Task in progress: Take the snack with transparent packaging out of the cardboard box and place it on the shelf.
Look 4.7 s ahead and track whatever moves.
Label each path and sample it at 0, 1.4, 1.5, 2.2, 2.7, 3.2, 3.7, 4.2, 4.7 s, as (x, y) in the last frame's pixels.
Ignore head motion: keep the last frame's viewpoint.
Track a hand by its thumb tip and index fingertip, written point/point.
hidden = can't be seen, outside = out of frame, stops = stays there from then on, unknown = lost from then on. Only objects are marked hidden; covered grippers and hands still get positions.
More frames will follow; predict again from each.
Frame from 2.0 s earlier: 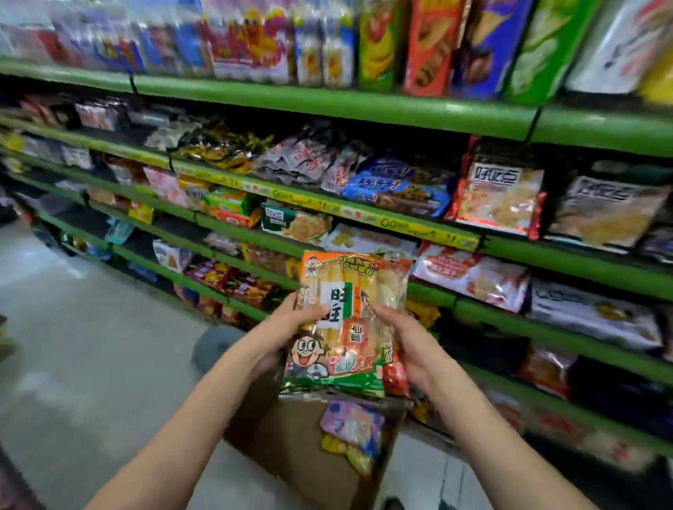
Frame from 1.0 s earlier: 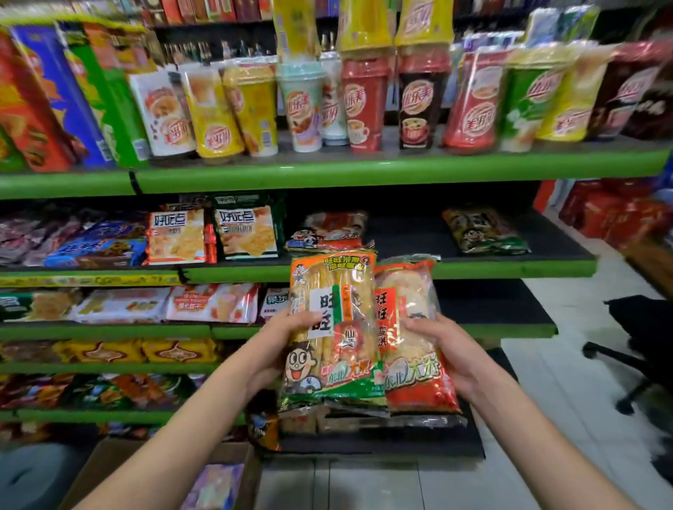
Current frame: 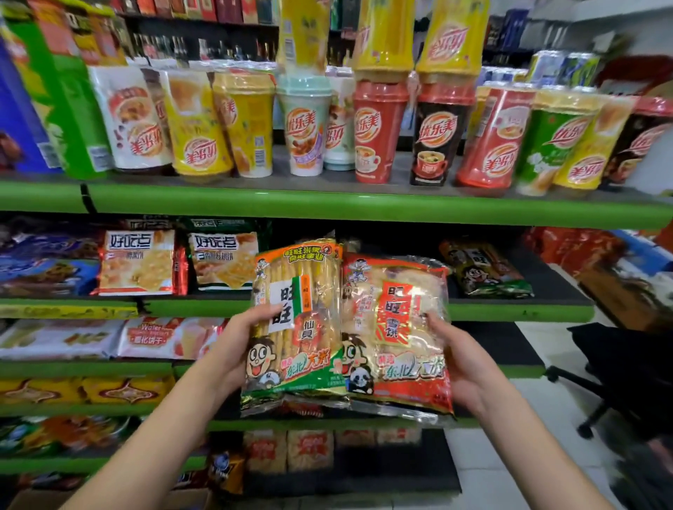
green and orange rice cracker pack: (297, 321) (239, 337) (238, 338) (269, 326) (276, 324) (285, 313) (303, 307) (372, 316) (470, 308)
red rice cracker pack: (395, 334) (401, 264) (401, 265) (410, 259) (409, 260) (389, 262) (392, 257) (419, 265) (419, 265)
left hand: (284, 314)/(296, 317) (227, 332)/(238, 331) (226, 332)/(237, 331) (256, 318)/(264, 317) (268, 314)/(269, 313) (279, 301)/(273, 300) (297, 295)/(293, 294) (371, 306)/(365, 297) (470, 298)/(455, 291)
right hand: (418, 316)/(405, 324) (413, 245)/(414, 255) (409, 242)/(419, 244) (353, 254)/(353, 244) (355, 280)/(334, 260) (376, 257)/(378, 247) (382, 265)/(376, 268) (384, 320)/(374, 314) (489, 312)/(467, 307)

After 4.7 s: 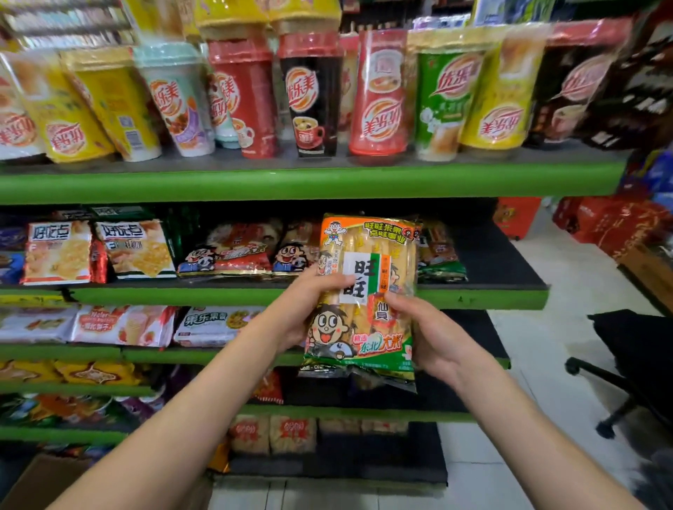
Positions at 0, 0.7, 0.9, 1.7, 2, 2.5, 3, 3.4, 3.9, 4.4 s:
green and orange rice cracker pack: (365, 294) (438, 296) (418, 282) (316, 277) (312, 276) (307, 281) (374, 260) (432, 243) (443, 237) (445, 237)
green and orange rice cracker pack: hidden (553, 281) (547, 286) (581, 244) (542, 230) (488, 238) (512, 239) (517, 241) (536, 237) (536, 237)
left hand: (359, 284)/(358, 275) (438, 286)/(410, 286) (419, 270)/(410, 276) (318, 261)/(316, 264) (314, 258)/(309, 262) (309, 263)/(305, 268) (371, 237)/(369, 240) (447, 207)/(409, 214) (441, 201)/(429, 198) (443, 234)/(417, 220)
right hand: (377, 299)/(367, 293) (467, 299)/(443, 296) (487, 297)/(466, 291) (532, 245)/(517, 249) (500, 229)/(507, 218) (459, 242)/(464, 236) (489, 245)/(511, 223) (497, 244)/(513, 226) (458, 227)/(463, 231) (462, 239)/(465, 238)

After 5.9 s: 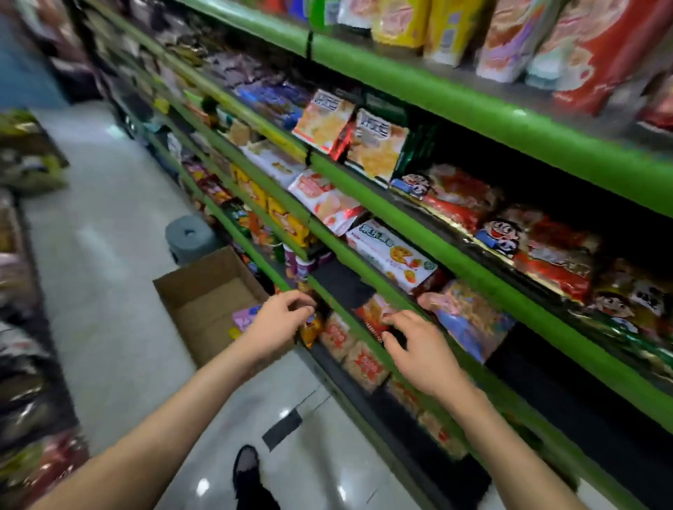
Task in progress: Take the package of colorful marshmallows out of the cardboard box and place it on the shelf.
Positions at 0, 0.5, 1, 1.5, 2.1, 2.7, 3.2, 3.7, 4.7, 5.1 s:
purple marshmallow bag: (247, 318) (247, 318) (247, 318) (247, 318) (257, 329) (245, 334) (233, 316) (190, 225) (246, 175) (285, 201)
orange marshmallow bag: hidden hidden (270, 348) (270, 348) (270, 348) (255, 356) (245, 339) (184, 253) (222, 236) (252, 271)
yellow marshmallow bag: (236, 333) (236, 333) (236, 333) (236, 333) (242, 343) (226, 341) (214, 325) (164, 221) hidden hidden
left hand: (309, 311)/(314, 309) (157, 300)/(160, 295) (190, 283)/(193, 282) (228, 305)/(226, 305) (247, 339)/(249, 345) (239, 338)/(232, 347) (230, 321)/(236, 329) (182, 225)/(190, 233) (232, 178)/(243, 189) unknown
right hand: (386, 336)/(382, 326) (234, 296)/(229, 295) (235, 273)/(235, 275) (253, 296)/(253, 298) (259, 323)/(271, 331) (244, 335)/(255, 340) (234, 316)/(242, 320) (195, 231)/(206, 235) (253, 185)/(269, 180) (294, 218)/(318, 215)

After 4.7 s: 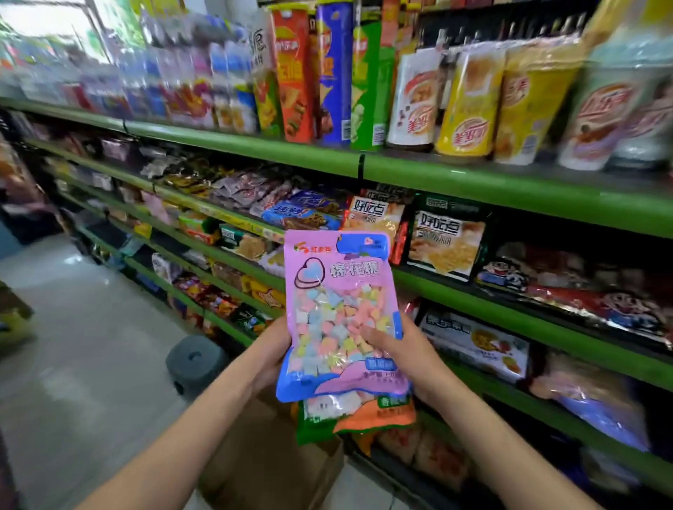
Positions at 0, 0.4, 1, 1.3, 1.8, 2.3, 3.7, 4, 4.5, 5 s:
purple marshmallow bag: (340, 315) (419, 345) (583, 390) outside outside outside outside outside outside outside
orange marshmallow bag: (355, 410) (420, 455) outside outside outside outside (601, 428) (588, 440) (561, 438) (536, 407)
yellow marshmallow bag: hidden hidden hidden hidden hidden (608, 355) (506, 321) (519, 335) (498, 333) (457, 319)
right hand: (361, 328)/(364, 312) (442, 364)/(448, 345) (623, 432)/(631, 402) outside outside outside outside outside outside outside

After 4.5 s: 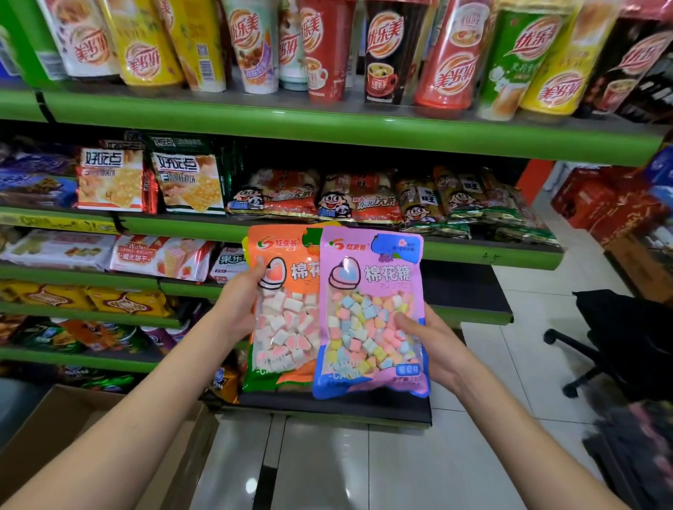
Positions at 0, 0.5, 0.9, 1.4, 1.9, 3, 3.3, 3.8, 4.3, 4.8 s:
purple marshmallow bag: (370, 313) (405, 342) (430, 308) (408, 281) (409, 281) (409, 275) stops
orange marshmallow bag: (288, 310) (274, 296) (264, 308) (267, 327) (290, 327) (274, 344) (272, 337) (319, 348) (380, 347) (454, 348)
yellow marshmallow bag: (248, 250) (218, 249) hidden hidden hidden hidden hidden hidden (316, 352) (343, 342)
left hand: (268, 258)/(287, 269) (239, 254)/(255, 261) (228, 265)/(247, 273) (227, 290)/(246, 296) (251, 292)/(268, 299) (234, 310)/(252, 315) (233, 303)/(252, 310) (280, 315)/(299, 322) (322, 308)/(337, 317) (329, 339)/(333, 317)
right hand: (390, 317)/(386, 302) (420, 343)/(420, 331) (444, 307)/(448, 304) (413, 268)/(413, 273) (412, 305)/(411, 288) (353, 298)/(353, 274) (357, 291)/(343, 274) (344, 355)/(349, 351) (403, 352)/(405, 356) (481, 356)/(471, 351)

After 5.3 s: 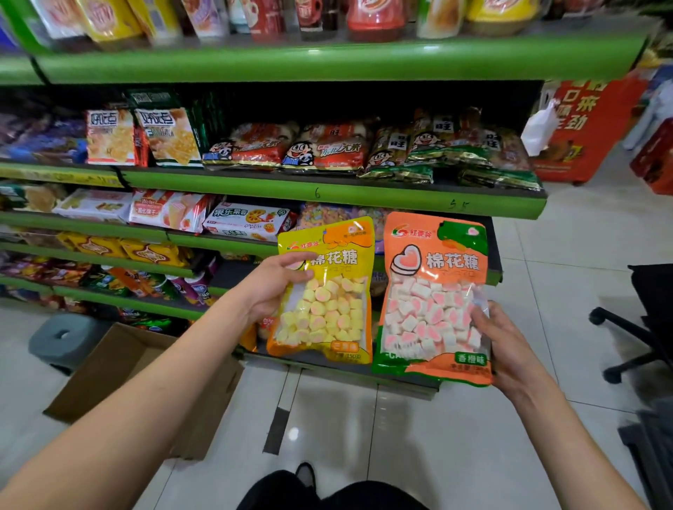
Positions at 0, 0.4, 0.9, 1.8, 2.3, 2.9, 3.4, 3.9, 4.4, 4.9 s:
orange marshmallow bag: (434, 298) (442, 300) (445, 294) (470, 262) (447, 241) (454, 237) stops
yellow marshmallow bag: (325, 291) (335, 293) (345, 282) (340, 272) (341, 263) (353, 262) (371, 266) (363, 282) (362, 285) (359, 313)
left hand: (314, 277)/(322, 257) (323, 276)/(331, 257) (336, 266)/(347, 249) (332, 258)/(339, 245) (335, 245)/(341, 233) (346, 245)/(351, 234) (338, 221)/(350, 227) (322, 234)/(333, 236) (322, 235)/(338, 239) (337, 283)/(344, 277)
right hand: (467, 308)/(459, 302) (474, 309)/(464, 301) (475, 304)/(467, 300) (499, 270)/(494, 268) (467, 230)/(473, 246) (424, 245)/(427, 247) (396, 277)/(386, 270) (389, 341)/(381, 326) (403, 349)/(391, 315) (394, 353)/(382, 337)

